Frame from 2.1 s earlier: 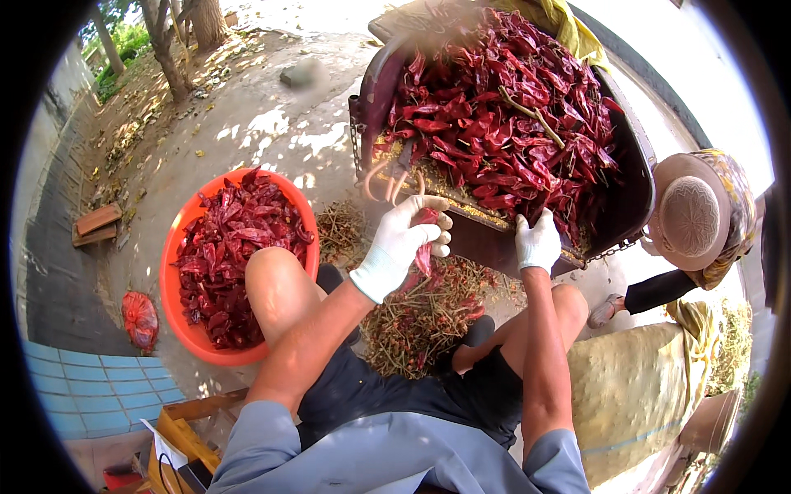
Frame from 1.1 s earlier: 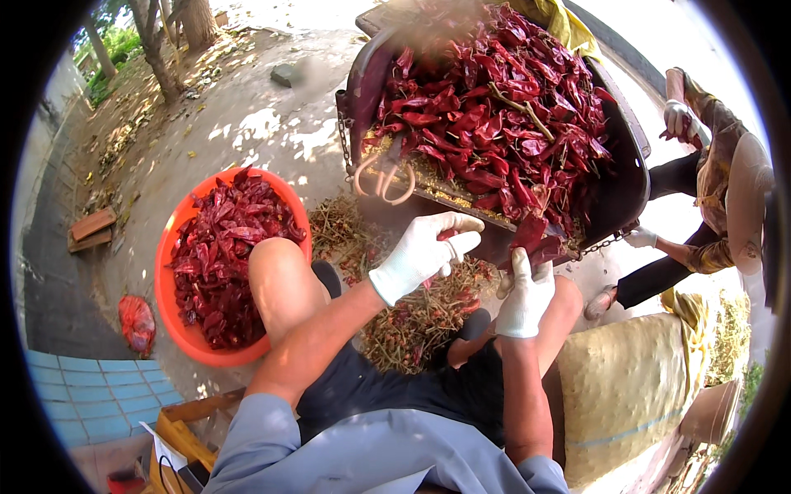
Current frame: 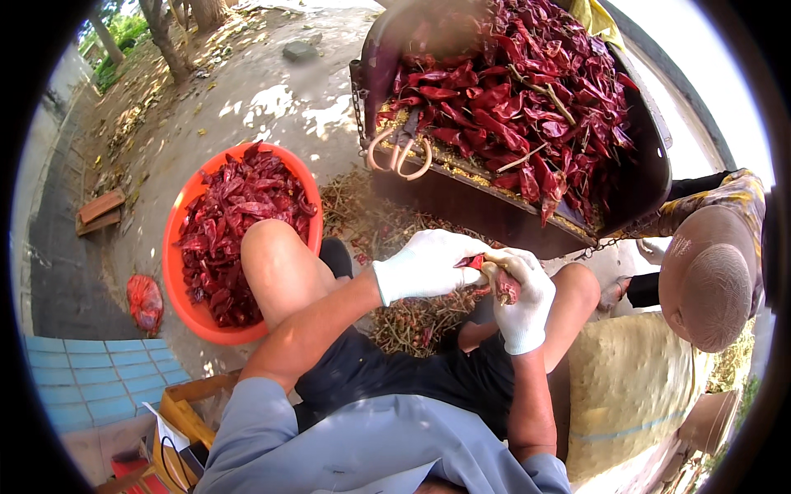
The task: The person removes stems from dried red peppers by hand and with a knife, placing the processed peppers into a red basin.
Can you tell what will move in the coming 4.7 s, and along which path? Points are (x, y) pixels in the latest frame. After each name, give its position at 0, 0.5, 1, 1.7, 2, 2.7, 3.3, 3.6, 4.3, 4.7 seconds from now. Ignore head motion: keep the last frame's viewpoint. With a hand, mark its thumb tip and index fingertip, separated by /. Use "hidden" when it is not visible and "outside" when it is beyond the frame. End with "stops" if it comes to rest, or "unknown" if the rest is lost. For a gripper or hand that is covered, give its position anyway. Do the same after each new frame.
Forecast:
handful of dried red peppers: (472, 262) (485, 256) (470, 240) (470, 267) (463, 283) (454, 278) (443, 326) (459, 310) (456, 295) (454, 288)
broad dried red pepper: (506, 285) (546, 254) (503, 243) (477, 265) (468, 283) (473, 275) (453, 316) (465, 311) (466, 290) (467, 283)
left hand: (479, 279)/(486, 254) (490, 261)/(491, 252) (490, 264)/(495, 225) (464, 267)/(474, 257) (460, 283)/(469, 274) (474, 285)/(470, 267) (469, 339)/(470, 321) (471, 333)/(479, 306) (459, 290)/(471, 273) (471, 287)/(476, 271)
right hand: (490, 269)/(496, 256) (533, 242)/(520, 235) (488, 254)/(486, 242) (488, 271)/(498, 273) (484, 277)/(493, 286) (498, 267)/(493, 285) (482, 324)/(492, 326) (486, 310)/(497, 318) (490, 270)/(484, 300) (495, 269)/(486, 298)

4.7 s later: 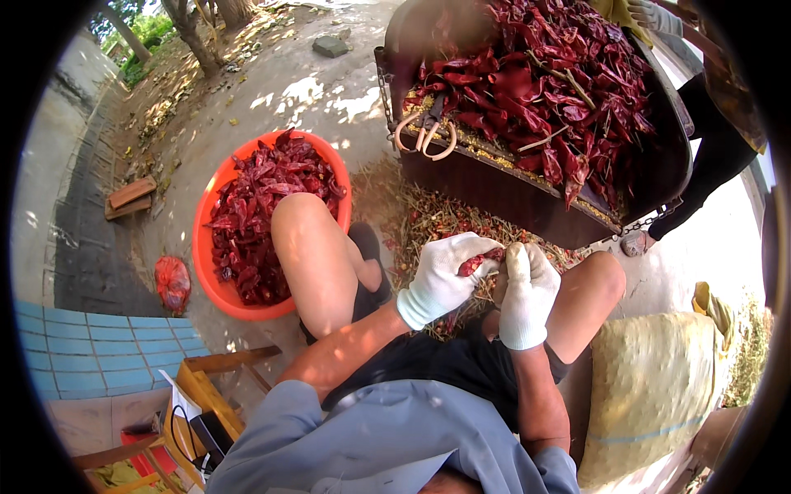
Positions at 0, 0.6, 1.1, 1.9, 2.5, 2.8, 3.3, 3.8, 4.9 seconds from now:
handful of dried red peppers: (475, 263) (425, 228) hidden hidden hidden hidden hidden hidden hidden
broad dried red pepper: (487, 258) (420, 208) hidden hidden hidden hidden hidden hidden hidden
slender dried red pepper: hidden hidden hidden hidden (578, 170) (546, 172) (506, 213) (503, 220) (524, 170)
left hand: (491, 264)/(496, 246) (431, 202)/(436, 198) (233, 183)/(215, 161) (481, 175)/(482, 160) (480, 188)/(483, 175) (499, 190)/(505, 156) (504, 233)/(504, 206) (511, 246)/(515, 215) (527, 186)/(517, 163)
right hand: (514, 244)/(506, 274) (556, 224)/(535, 228) (510, 221)/(508, 209) (548, 154)/(569, 133) (592, 161)/(599, 158) (559, 183)/(564, 171) (513, 218)/(519, 195) (515, 227)/(519, 210) (543, 164)/(533, 158)

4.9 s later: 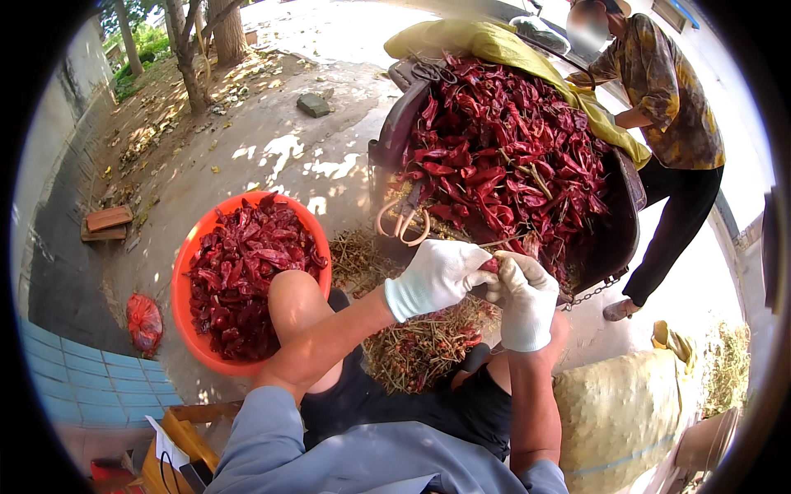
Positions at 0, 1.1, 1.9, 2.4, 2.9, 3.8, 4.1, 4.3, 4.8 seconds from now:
slender dried red pepper: (489, 266) hidden (434, 239) (437, 239) hidden hidden hidden (413, 276) (420, 286)
long-stemmed dried red pepper: hidden hidden hidden (536, 194) (472, 284) (470, 282) (448, 254) (444, 252) (438, 268)
left hand: (491, 279)/(484, 260) (476, 282)/(484, 283) (441, 234)/(448, 211) (459, 241)/(463, 225) (471, 295)/(475, 271) (481, 285)/(478, 289) (449, 249)/(455, 262) (435, 231)/(443, 245) (452, 242)/(457, 243)
right hand: (505, 261)/(497, 255) (482, 274)/(478, 259) (508, 237)/(520, 220) (537, 210)/(539, 210) (492, 282)/(481, 281) (503, 275)/(490, 281) (557, 271)/(549, 270) (490, 305)/(495, 283) (495, 251)/(499, 254)

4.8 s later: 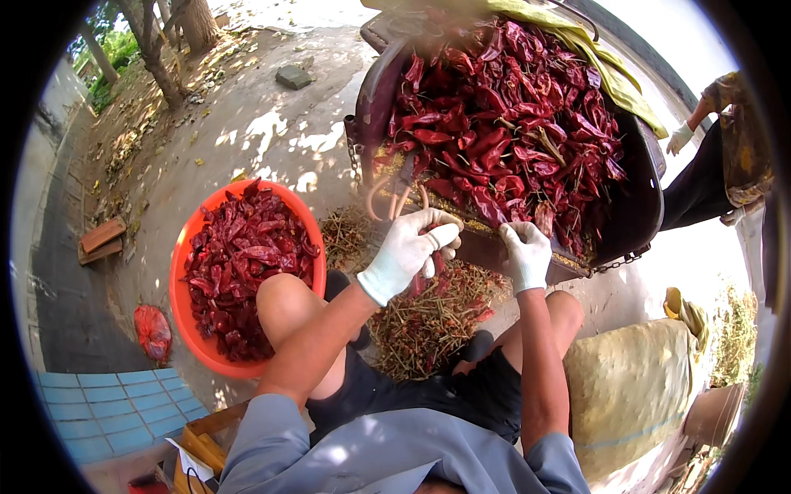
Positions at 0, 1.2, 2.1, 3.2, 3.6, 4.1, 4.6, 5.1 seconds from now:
scissors with peach handles: (402, 191) (402, 191) (402, 191) (402, 191) (403, 193) (379, 219) (420, 305) (417, 317)
dark dried red pepper: (492, 212) (458, 271) (464, 311) (511, 302) (490, 298) (491, 293) (480, 294) (486, 300)
left hand: (450, 227)/(457, 226) (457, 275)/(463, 258) (471, 305)/(465, 288) (211, 256)/(195, 239) (399, 212)/(388, 188) (382, 255)/(368, 218) (419, 323)/(416, 296) (412, 338)/(415, 308)
right hand: (502, 226)/(505, 229) (474, 273)/(479, 274) (487, 287)/(479, 299) (518, 267)/(502, 265) (487, 274)/(473, 265) (479, 281)/(473, 267) (473, 287)/(466, 269) (477, 289)/(472, 272)

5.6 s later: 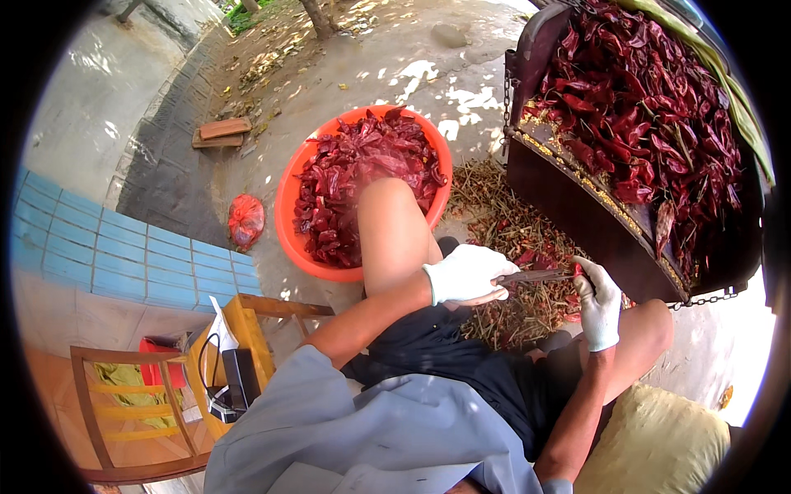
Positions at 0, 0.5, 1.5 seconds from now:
dark dried red pepper: (578, 274) (557, 277) (563, 271)
left hand: (502, 295)/(512, 272) (492, 291)/(494, 293) (501, 293)/(507, 294)
right hand: (575, 275)/(575, 257) (561, 282)/(558, 264) (563, 276)/(562, 260)

